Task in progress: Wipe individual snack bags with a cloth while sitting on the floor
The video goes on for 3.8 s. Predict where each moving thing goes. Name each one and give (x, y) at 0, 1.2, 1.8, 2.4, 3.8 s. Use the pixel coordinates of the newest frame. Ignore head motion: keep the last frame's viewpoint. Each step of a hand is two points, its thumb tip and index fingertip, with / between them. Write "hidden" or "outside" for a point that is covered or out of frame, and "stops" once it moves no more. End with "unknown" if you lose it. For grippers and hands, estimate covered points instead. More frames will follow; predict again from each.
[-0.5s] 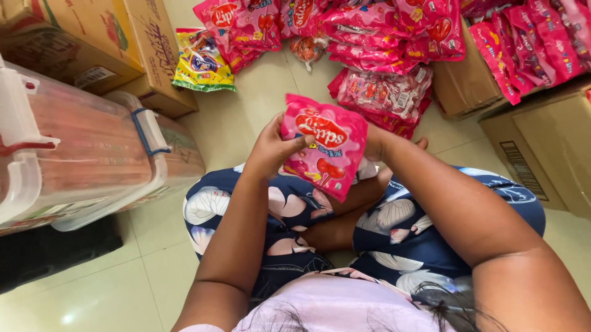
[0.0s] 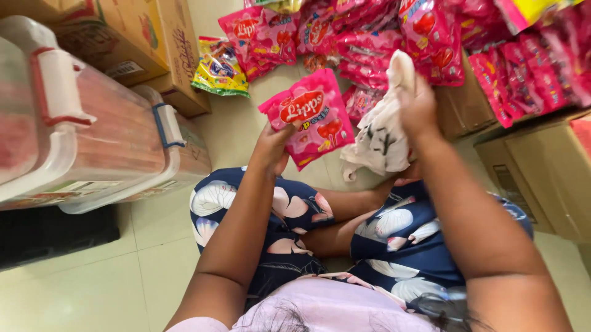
pink Lipps candy bag: (308, 117) (306, 173) (377, 185) (435, 121) (407, 95)
white cloth with black print: (385, 124) (374, 238) (413, 238) (454, 176) (409, 215)
left hand: (296, 126)/(289, 112) (279, 186)/(287, 162) (358, 207)/(353, 178) (427, 135)/(423, 121) (395, 106)/(391, 92)
right hand: (393, 95)/(398, 77) (369, 211)/(363, 171) (420, 193)/(432, 156) (454, 111)/(474, 70) (403, 214)/(395, 187)

